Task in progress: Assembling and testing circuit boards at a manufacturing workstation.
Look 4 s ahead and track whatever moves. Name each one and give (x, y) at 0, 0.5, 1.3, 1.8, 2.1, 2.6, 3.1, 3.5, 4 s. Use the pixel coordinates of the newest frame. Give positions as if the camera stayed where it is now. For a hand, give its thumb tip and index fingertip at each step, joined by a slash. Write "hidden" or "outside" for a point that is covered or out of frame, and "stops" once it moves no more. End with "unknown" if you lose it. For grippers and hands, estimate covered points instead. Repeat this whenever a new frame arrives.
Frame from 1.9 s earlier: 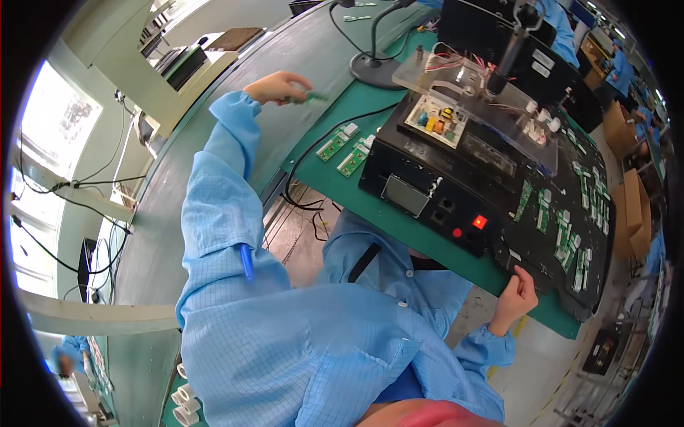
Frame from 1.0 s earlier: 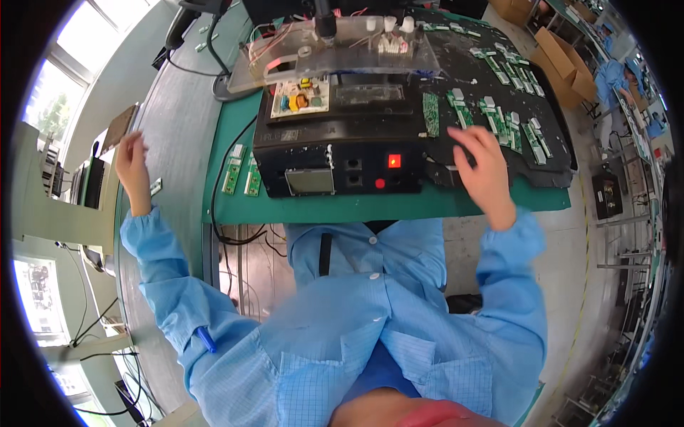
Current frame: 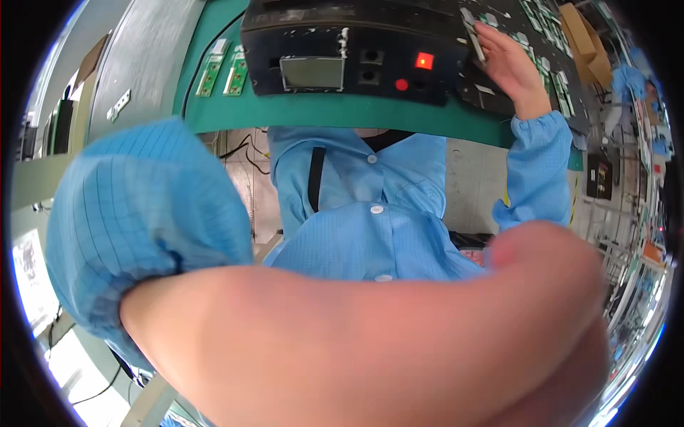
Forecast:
small green circuit board: (473, 39) outside outside outside outside outside outside outside hidden
left hand: (427, 279)/(481, 285) (405, 55)/(425, 19) (409, 39)/outside (410, 46)/outside (407, 29)/outside unknown
right hand: (492, 30)/(478, 28) (433, 19)/outside (423, 20)/outside (425, 24)/outside (422, 25)/outside (489, 69)/(485, 58) (494, 65)/(487, 53) (489, 61)/(486, 49) outside

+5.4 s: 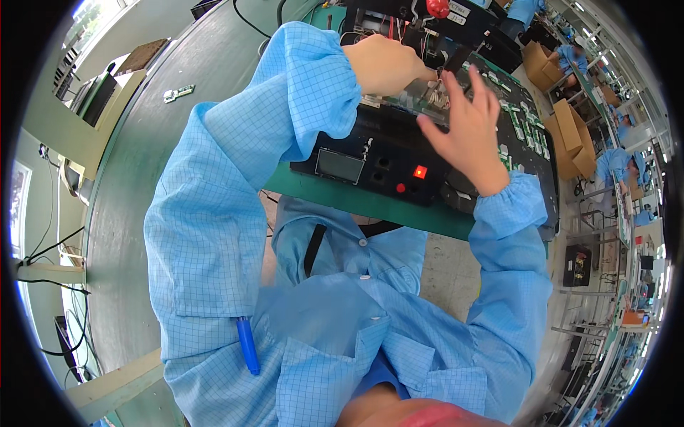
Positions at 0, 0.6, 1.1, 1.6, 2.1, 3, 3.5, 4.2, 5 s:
left hand: (386, 78)/(437, 78) (397, 80)/(429, 80) (389, 77)/(436, 76) (398, 79)/(442, 75) (401, 97)/(431, 82) (396, 83)/(437, 83) (395, 90)/(430, 83) (446, 135)/(454, 100) (450, 139)/(450, 100)
right hand: (428, 117)/(447, 71) (430, 118)/(448, 71) (422, 125)/(445, 69) (436, 120)/(461, 65) (428, 116)/(449, 66) (433, 126)/(451, 71) (426, 126)/(445, 70) (445, 70)/(449, 85) (441, 72)/(445, 89)

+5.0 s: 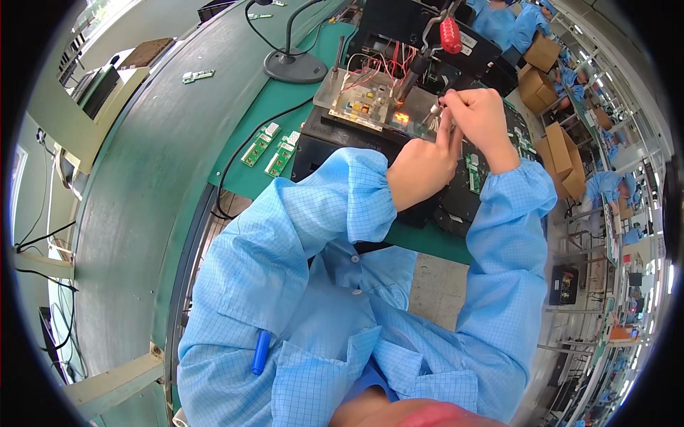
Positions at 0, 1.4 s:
left hand: (447, 163)/(449, 126) (446, 183)/(456, 155)
right hand: (443, 99)/(446, 115) (457, 63)/(465, 37)

